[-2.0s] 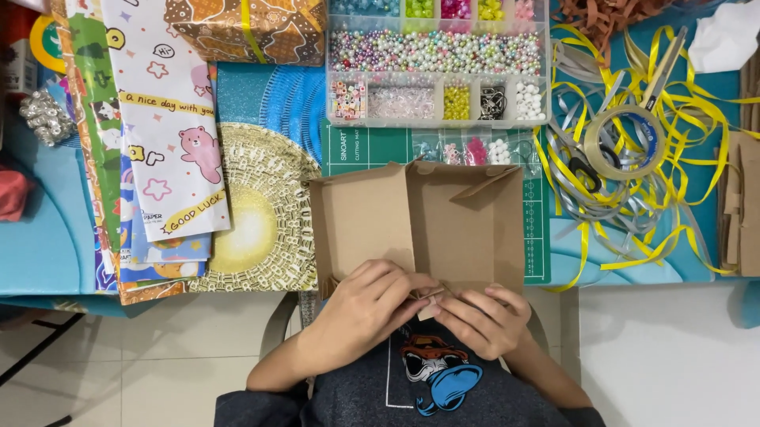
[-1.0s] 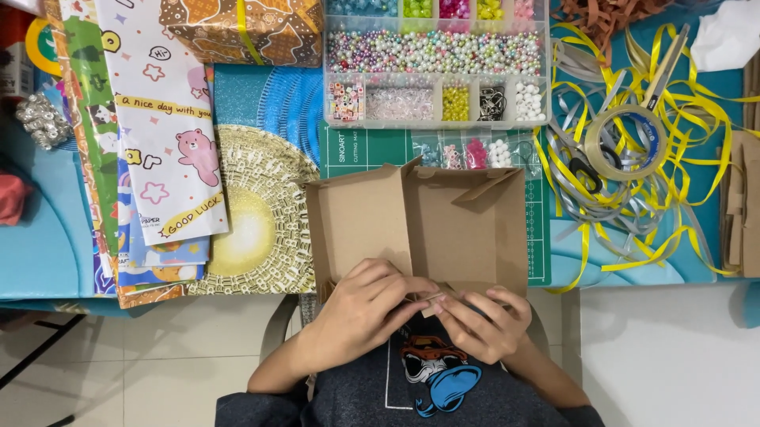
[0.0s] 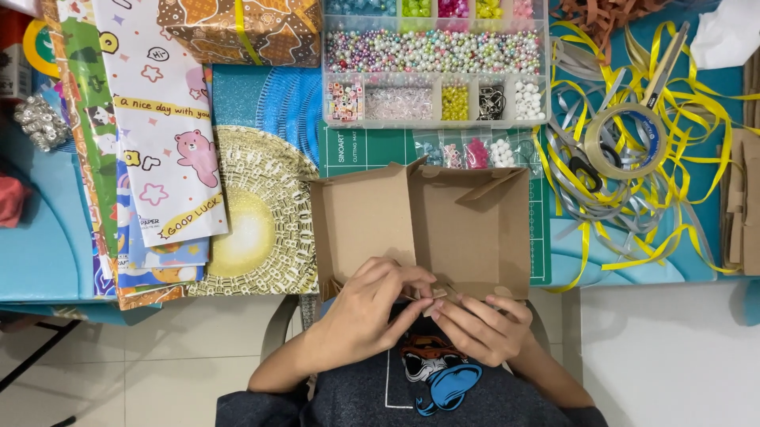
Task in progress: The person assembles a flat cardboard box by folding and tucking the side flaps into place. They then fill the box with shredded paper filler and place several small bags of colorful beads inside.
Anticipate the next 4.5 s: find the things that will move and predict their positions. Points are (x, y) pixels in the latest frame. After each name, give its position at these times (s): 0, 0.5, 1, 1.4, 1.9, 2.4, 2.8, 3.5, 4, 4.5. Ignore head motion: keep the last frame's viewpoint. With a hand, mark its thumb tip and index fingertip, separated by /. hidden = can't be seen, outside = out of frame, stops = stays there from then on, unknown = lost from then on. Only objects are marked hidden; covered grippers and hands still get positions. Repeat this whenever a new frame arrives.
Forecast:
brown cardboard box: (419, 235) (421, 233) (419, 234) (422, 234) (424, 232) (451, 228) (455, 231) (464, 232) stops
left hand: (431, 303)/(428, 279) (435, 310)/(435, 285) (422, 292)/(440, 279) (420, 296)/(441, 280) (347, 293)/(339, 279) (364, 311)/(351, 295) (368, 310)/(361, 296) (367, 321)/(374, 299) (370, 317)/(370, 301) (364, 317)/(358, 286)
right hand: (439, 315)/(435, 313) (440, 298)/(447, 292) (438, 300)/(448, 295) (441, 298)/(445, 296) (433, 285)/(436, 289) (452, 327)/(476, 285) (390, 326)/(419, 291) (390, 329)/(389, 321) (384, 317)/(385, 313) (386, 319)/(385, 316)

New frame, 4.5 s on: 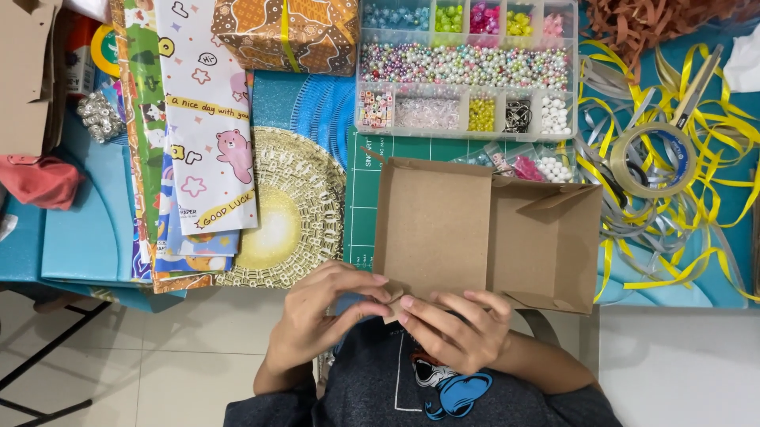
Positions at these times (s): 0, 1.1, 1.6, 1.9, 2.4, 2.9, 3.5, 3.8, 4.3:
brown cardboard box: (487, 237) (494, 236) (485, 237) (501, 234) (496, 223) (472, 221) (477, 220) (482, 204) (479, 188)
left hand: (385, 312)/(382, 281) (400, 320)/(385, 291) (404, 307)/(359, 233) (443, 318)/(388, 231) (437, 271)/(428, 230) (378, 219)/(384, 167) (459, 290)/(427, 260) (520, 344)/(467, 281) (408, 272)/(424, 264)
right hand: (406, 318)/(405, 314) (415, 333)/(417, 332) (542, 297)/(529, 298) (585, 229)/(600, 196) (561, 228)/(562, 220) (541, 198)/(561, 176) (564, 194)/(556, 172) (572, 194)/(577, 170) (614, 209)/(623, 188)

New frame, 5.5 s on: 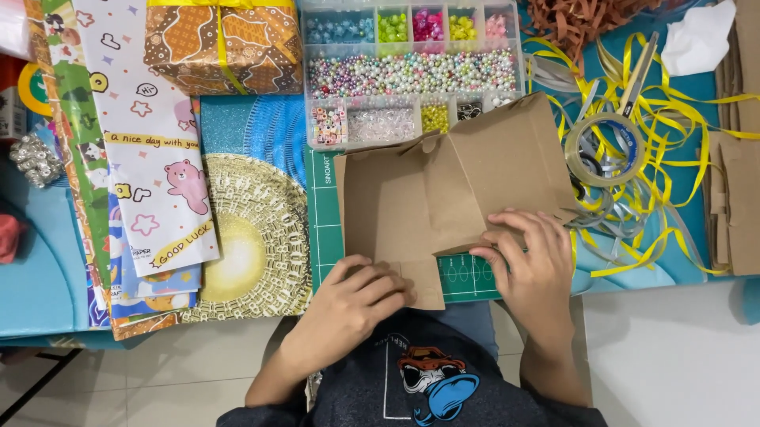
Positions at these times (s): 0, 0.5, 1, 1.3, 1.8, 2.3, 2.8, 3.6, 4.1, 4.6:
brown cardboard box: (451, 196) (442, 198) (443, 196) (443, 199) (443, 200) (439, 202) (439, 202) (446, 201) (443, 203) (439, 206)
left hand: (393, 292)/(411, 292) (410, 269)/(428, 256) (438, 270)/(428, 271) (432, 267)/(427, 266) (435, 269)/(435, 264) (437, 263)/(434, 262) (441, 265)/(430, 266) (438, 268)/(433, 267) (370, 298)/(364, 264) (349, 283)/(358, 265)
right hand: (471, 243)/(484, 239) (461, 267)/(449, 264) (454, 267)/(448, 269) (455, 267)/(443, 270) (447, 280)/(444, 280) (440, 278)/(442, 282) (448, 269)/(449, 275) (441, 270)/(447, 260) (445, 258)/(444, 266) (387, 292)/(375, 285)

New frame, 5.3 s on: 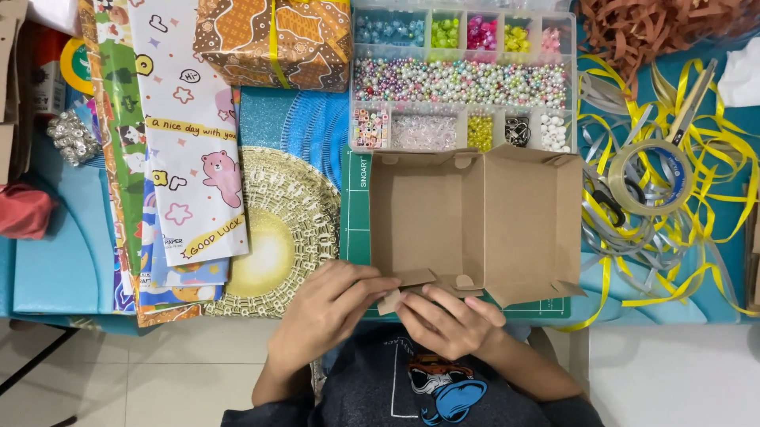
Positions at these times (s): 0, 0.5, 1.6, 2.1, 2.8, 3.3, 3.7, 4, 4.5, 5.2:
brown cardboard box: (477, 223) (478, 224) (480, 220) (467, 222) (455, 222) (452, 224) (447, 223) (449, 224) (450, 219) (454, 218)
left hand: (379, 292)/(392, 279) (385, 296)/(395, 281) (398, 292)/(407, 273) (394, 281)/(388, 277) (523, 320)/(534, 296) (539, 317)/(553, 308) (532, 313)/(545, 308) (532, 308)/(548, 305) (542, 302)/(556, 293) (551, 305)/(553, 281)
right hand: (407, 308)/(400, 306) (403, 307)/(401, 309) (419, 317)/(422, 315) (497, 302)/(528, 298) (551, 285)/(548, 280) (561, 301)/(561, 299) (556, 295)/(556, 289) (567, 291)/(565, 284) (551, 296)/(558, 297) (547, 294)/(554, 302)

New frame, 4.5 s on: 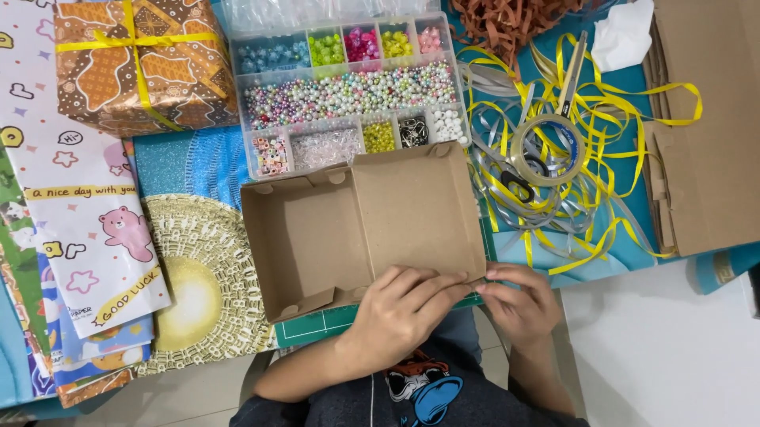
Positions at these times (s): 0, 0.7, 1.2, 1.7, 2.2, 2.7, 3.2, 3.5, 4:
brown cardboard box: (365, 231) (367, 230) (367, 230) (367, 230) (368, 228) (371, 231) (370, 230) (370, 232) (374, 217)
left hand: (454, 297)/(467, 285) (464, 297)/(462, 274) (466, 298)/(466, 273) (465, 302)/(472, 271) (465, 305)/(463, 280) (453, 289)/(458, 285) (453, 299)/(451, 293) (396, 318)/(409, 298) (274, 288)/(283, 290)
right hand: (477, 285)/(482, 285) (472, 284)/(476, 291) (471, 289)/(475, 292) (471, 290)/(472, 295) (470, 287)/(470, 291) (474, 291)/(480, 272) (460, 281)/(465, 278) (471, 276)/(467, 281) (487, 221)/(485, 213)

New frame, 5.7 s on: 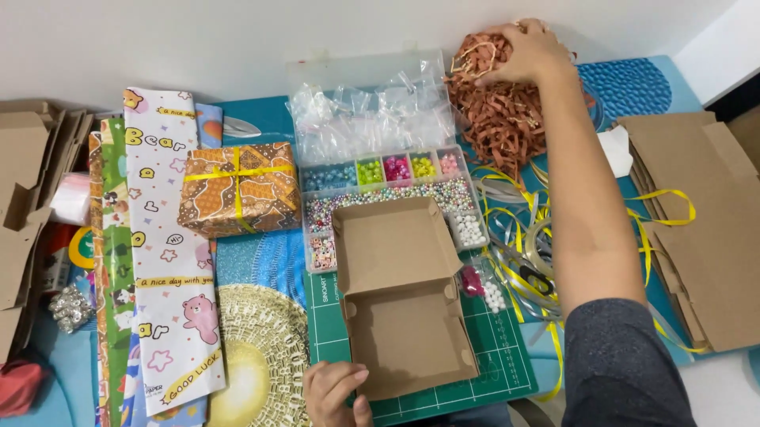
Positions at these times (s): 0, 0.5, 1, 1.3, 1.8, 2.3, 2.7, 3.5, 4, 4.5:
clump of brown shredded paper: (493, 57) hidden hidden hidden (605, 189) (381, 331) (387, 343) (399, 344) (400, 332) (405, 344)
left hand: (359, 396)/(363, 373) (355, 395)/(357, 375) (354, 384)/(352, 369) (353, 378)/(351, 366) (349, 367)/(345, 346) (333, 370)/(327, 342) (368, 395)/(374, 356) (335, 381)/(350, 344) (439, 423)/(393, 366) (416, 425)/(395, 367)

